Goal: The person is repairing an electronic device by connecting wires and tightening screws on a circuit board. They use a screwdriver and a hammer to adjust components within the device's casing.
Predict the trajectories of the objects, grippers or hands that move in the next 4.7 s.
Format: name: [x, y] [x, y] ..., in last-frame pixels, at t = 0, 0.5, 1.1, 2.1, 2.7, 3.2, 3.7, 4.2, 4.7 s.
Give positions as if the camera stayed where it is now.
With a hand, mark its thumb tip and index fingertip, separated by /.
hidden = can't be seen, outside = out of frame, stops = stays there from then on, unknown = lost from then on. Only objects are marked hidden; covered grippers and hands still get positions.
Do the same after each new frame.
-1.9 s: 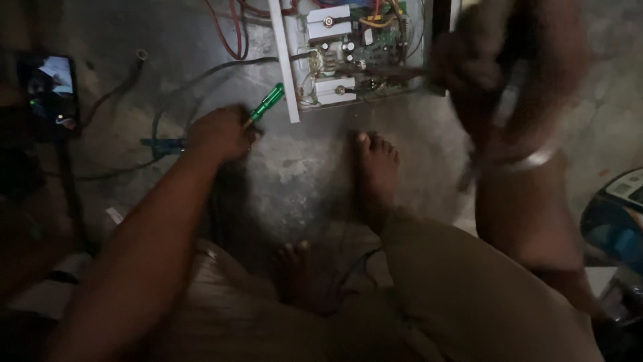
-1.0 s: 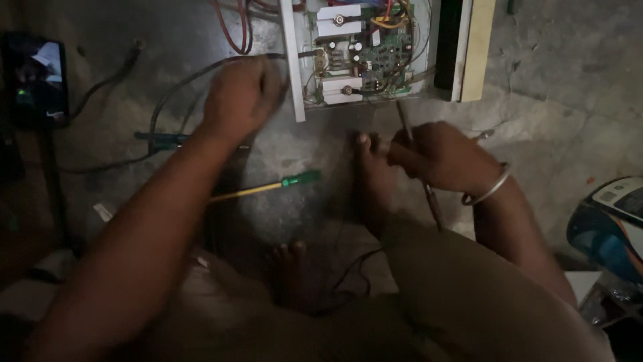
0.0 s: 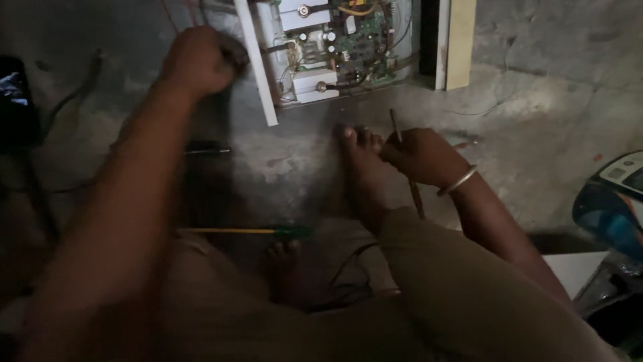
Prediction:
red and steel T-handle socket wrench: [434, 155] [427, 149] [455, 165] [345, 42] [348, 48] [307, 22] [322, 42] [341, 49] [339, 60]
left hand: [234, 65]/[242, 55] [226, 61]/[232, 46] [251, 49]/[243, 31] [253, 49]/[263, 32] [257, 47]/[261, 34] [261, 53]/[265, 27] [268, 10]/[294, 2] [263, 12]/[277, 8] outside/[266, 9]
right hand: [379, 149]/[392, 158] [377, 147]/[389, 157] [479, 156]/[453, 174] outside/[415, 10] outside/[396, 2] outside [345, 98]/[332, 55] [368, 113]/[382, 38] [369, 116]/[403, 14]

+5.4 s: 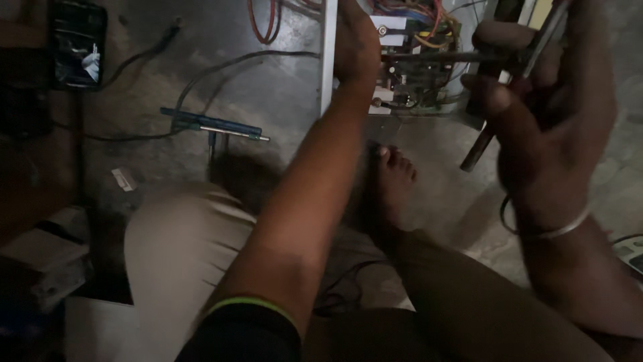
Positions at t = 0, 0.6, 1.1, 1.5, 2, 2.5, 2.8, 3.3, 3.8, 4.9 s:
red and steel T-handle socket wrench: [457, 57] [454, 34] [444, 52] [461, 70] [444, 70] [485, 55] [467, 53] [484, 35] [598, 117] [517, 172]
left hand: outside/[349, 12] outside/[378, 13] outside/[375, 6] outside/[371, 11] [364, 0]/[369, 10] outside outside outside outside outside
right hand: [486, 94]/outside [518, 47]/outside [481, 59]/[489, 39] [485, 132]/[487, 91] [489, 96]/[501, 46] [579, 49]/[501, 57] [547, 57]/[486, 71] [469, 64]/[439, 50] outside/[642, 75] [443, 157]/[454, 146]

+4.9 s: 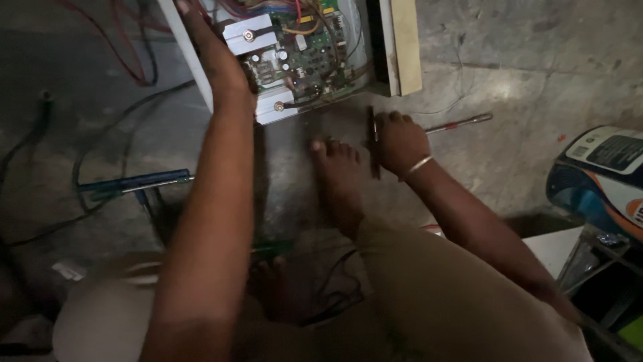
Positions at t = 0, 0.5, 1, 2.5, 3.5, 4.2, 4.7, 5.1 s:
red and steel T-handle socket wrench: [434, 130] [404, 145] stops
left hand: [175, 10]/outside [184, 26]/[205, 14] [206, 27]/[212, 15] [197, 28]/[208, 16] [194, 23]/[215, 17] [198, 24]/[210, 10] [195, 22]/[214, 16] [197, 21]/[222, 21]
right hand: [365, 139]/[373, 124] [257, 81]/[262, 79] [245, 87]/[254, 83] [240, 83]/[253, 83] [245, 84]/[255, 85] [245, 82]/[254, 77] [246, 78]/[256, 74] [245, 71]/[254, 69]

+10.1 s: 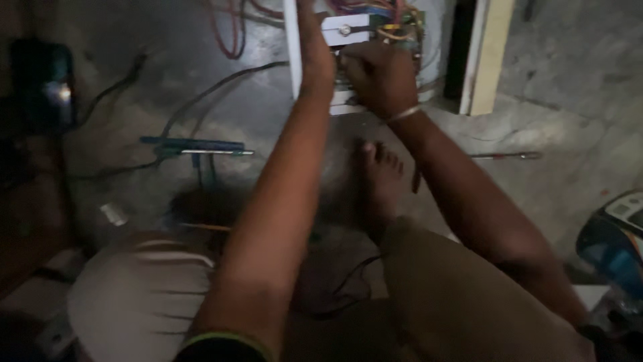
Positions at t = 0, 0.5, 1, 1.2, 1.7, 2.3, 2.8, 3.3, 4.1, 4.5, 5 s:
left hand: [308, 6]/outside outside outside outside outside outside stops
right hand: [350, 61]/[349, 54] [467, 92]/[458, 85] [480, 131]/[488, 110] [487, 135]/[497, 114] [431, 90]/[427, 83] [340, 72]/[342, 63] [333, 74]/[334, 62] [339, 77]/[339, 69] [341, 70]/[342, 65] [333, 72]/[338, 65] [333, 71]/[339, 66]

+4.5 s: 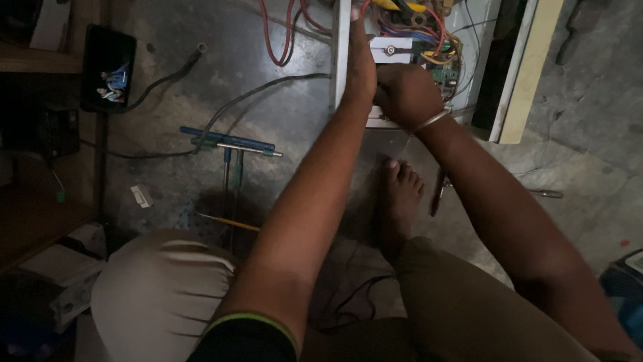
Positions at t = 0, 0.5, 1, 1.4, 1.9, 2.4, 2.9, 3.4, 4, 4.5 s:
left hand: [354, 20]/[351, 10] [353, 18]/[348, 12] [354, 18]/[348, 11] [350, 21]/[354, 5] [351, 16]/[352, 4] [347, 19]/[365, 26] [352, 26]/[362, 23] [361, 36]/[366, 31] [364, 15]/[381, 11] [362, 13]/[377, 17]
right hand: [371, 91]/[376, 85] [371, 90]/[376, 86] [374, 87]/[376, 84] [378, 88]/[377, 79] [381, 81]/[380, 78] [385, 80]/[385, 74] [373, 77]/[377, 79] [398, 84]/[396, 74] [449, 251]/[445, 241] [520, 147]/[506, 149]

